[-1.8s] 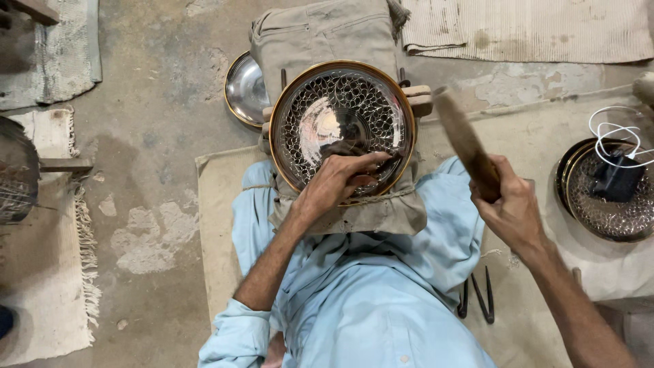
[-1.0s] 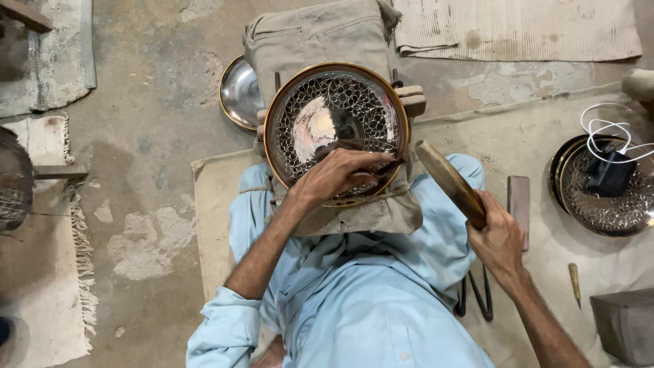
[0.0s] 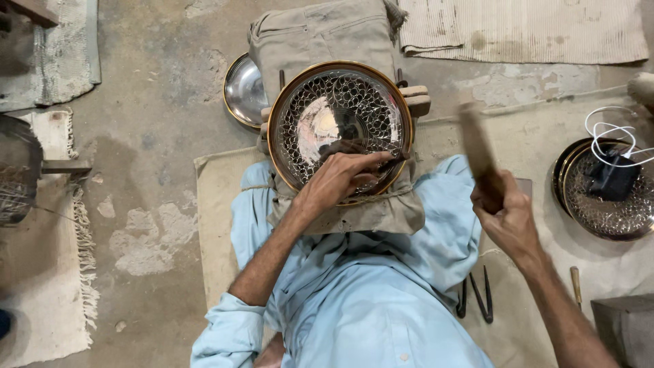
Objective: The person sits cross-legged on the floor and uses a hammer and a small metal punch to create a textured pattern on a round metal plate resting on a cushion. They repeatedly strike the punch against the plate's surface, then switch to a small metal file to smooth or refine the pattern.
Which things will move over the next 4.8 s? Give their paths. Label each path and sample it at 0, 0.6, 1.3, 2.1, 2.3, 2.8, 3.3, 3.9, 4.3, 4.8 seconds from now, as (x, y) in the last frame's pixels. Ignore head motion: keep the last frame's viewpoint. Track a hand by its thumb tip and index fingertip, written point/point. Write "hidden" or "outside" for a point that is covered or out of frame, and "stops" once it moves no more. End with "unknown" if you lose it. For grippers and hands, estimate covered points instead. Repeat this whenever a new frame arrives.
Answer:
wooden mallet stick: (480, 164) (455, 147) (456, 122) (462, 153) (464, 175) (466, 185) (472, 170) (465, 141) (465, 126) (478, 155)
small metal punch: (392, 160) (360, 148) (359, 146) (382, 156) (386, 166) (386, 161) (386, 163) (363, 147) (365, 146) (384, 157)
left hand: (375, 181)/(390, 152) (364, 170)/(359, 140) (363, 167)/(353, 136) (371, 179)/(381, 148) (372, 185)/(389, 156) (375, 181)/(389, 149) (374, 183)/(389, 153) (369, 172)/(360, 139) (369, 171)/(362, 139) (371, 183)/(384, 152)
right hand: (481, 199)/(481, 174) (467, 180)/(466, 135) (467, 129)/(432, 98) (474, 178)/(470, 131) (479, 196)/(477, 158) (483, 213)/(481, 172) (484, 192)/(491, 153) (478, 172)/(469, 125) (479, 150)/(454, 107) (480, 182)/(487, 139)

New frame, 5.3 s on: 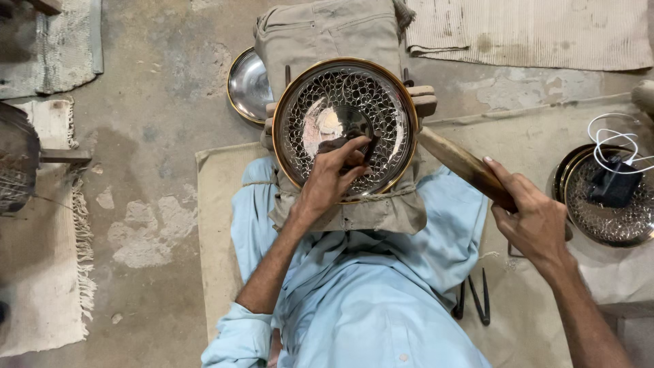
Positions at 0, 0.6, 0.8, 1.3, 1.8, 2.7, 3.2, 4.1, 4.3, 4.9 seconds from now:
wooden mallet stick: (482, 178) (469, 148) (468, 150) (467, 163) (470, 184) (473, 146) (509, 196) (477, 166) (461, 166) (463, 137)
small metal punch: (371, 149) (370, 148) (372, 146) (385, 155) (389, 159) (374, 151) (349, 132) (382, 153) (382, 152) (366, 146)
left hand: (366, 169)/(370, 138) (366, 169)/(368, 136) (365, 169)/(368, 137) (372, 175)/(382, 145) (373, 177)/(389, 149) (364, 170)/(373, 140) (351, 153)/(349, 122) (369, 168)/(386, 141) (369, 167)/(385, 140) (363, 163)/(364, 132)
right hand: (495, 203)/(490, 158) (481, 164)/(462, 125) (478, 163)/(460, 120) (481, 182)/(477, 142) (484, 210)/(480, 165) (478, 182)/(478, 136) (467, 209)/(478, 200) (471, 196)/(493, 154) (478, 190)/(481, 147) (483, 174)/(477, 120)

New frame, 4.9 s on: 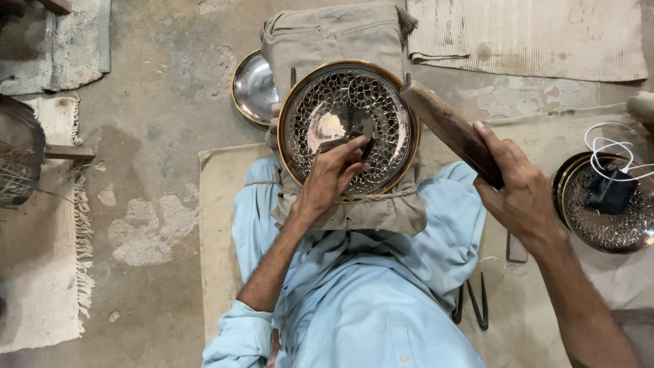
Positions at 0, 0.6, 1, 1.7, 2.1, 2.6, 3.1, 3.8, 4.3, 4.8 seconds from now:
wooden mallet stick: (462, 141) (464, 156) (464, 160) (466, 139) (467, 149) (486, 185) (462, 287) stops
small metal punch: (367, 149) (373, 147) (371, 149) (368, 149) (367, 145) (273, 151) (272, 191) (510, 152) (538, 130) (604, 173)
engraved gold-rimmed metal plate: (348, 132) (348, 132) (348, 132) (348, 132) (348, 132) (348, 132) (348, 132) (348, 132) (433, 106) (476, 157)
left hand: (364, 166)/(365, 135) (363, 167)/(370, 138) (362, 169)/(366, 138) (362, 165)/(367, 135) (362, 163)/(365, 134) (295, 166)/(274, 145) (284, 202)/(277, 187) (294, 164)/(286, 149) (352, 132)/(350, 111) (365, 155)/(374, 137)
right hand: (481, 179)/(475, 126) (480, 179)/(464, 132) (484, 175)/(461, 130) (475, 179)/(473, 128) (474, 162)/(459, 123) (479, 212)/(491, 181) (456, 245)/(455, 230) (483, 141)/(472, 125) (508, 120)/(505, 108) (555, 157)/(553, 151)

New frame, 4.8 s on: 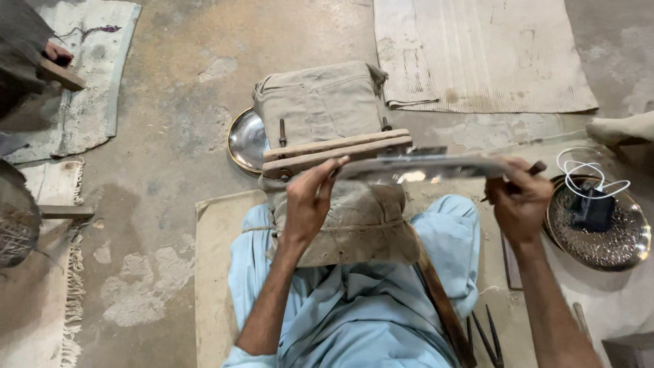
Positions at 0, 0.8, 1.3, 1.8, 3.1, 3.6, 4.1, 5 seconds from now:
small metal punch: (525, 176) (482, 212) (456, 196) (461, 191) (434, 186) (419, 212) (464, 204) (372, 152)
engraved gold-rimmed metal plate: (421, 170) (364, 227) (350, 229) (354, 220) (332, 169) (337, 165) (337, 165) (333, 172)
left hand: (332, 176)/(337, 160) (302, 239)/(302, 219) (306, 243)/(306, 229) (294, 243)/(303, 221) (270, 186)/(263, 174) (276, 204)/(288, 230) (269, 218)/(267, 220) (280, 196)/(280, 182)
right hand: (487, 169)/(484, 163) (441, 202)/(432, 193) (426, 196)/(416, 183) (429, 192)/(420, 179) (413, 179)/(410, 173) (409, 212)/(397, 228) (446, 203)/(452, 183) (353, 159)/(351, 150)

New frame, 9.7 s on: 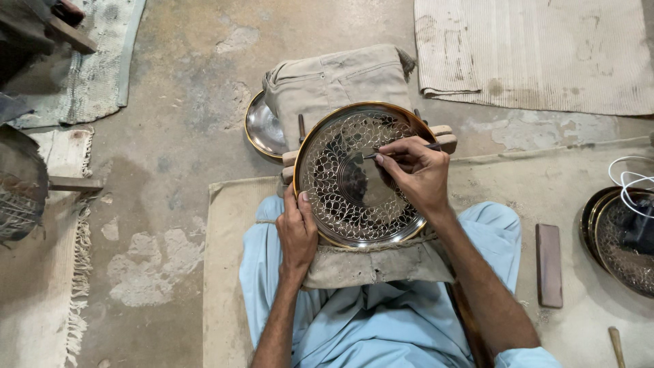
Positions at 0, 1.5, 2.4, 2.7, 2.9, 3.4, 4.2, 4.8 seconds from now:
small metal punch: (401, 151) (402, 162) (403, 166) (402, 170) (402, 172) (403, 173) (404, 178) (403, 185)
right hand: (383, 158)/(383, 151) (382, 168)/(382, 161) (384, 172)/(384, 164) (384, 177)/(382, 170) (384, 178)/(383, 172) (383, 179)/(383, 172) (383, 184)/(383, 176) (385, 193)/(383, 187)

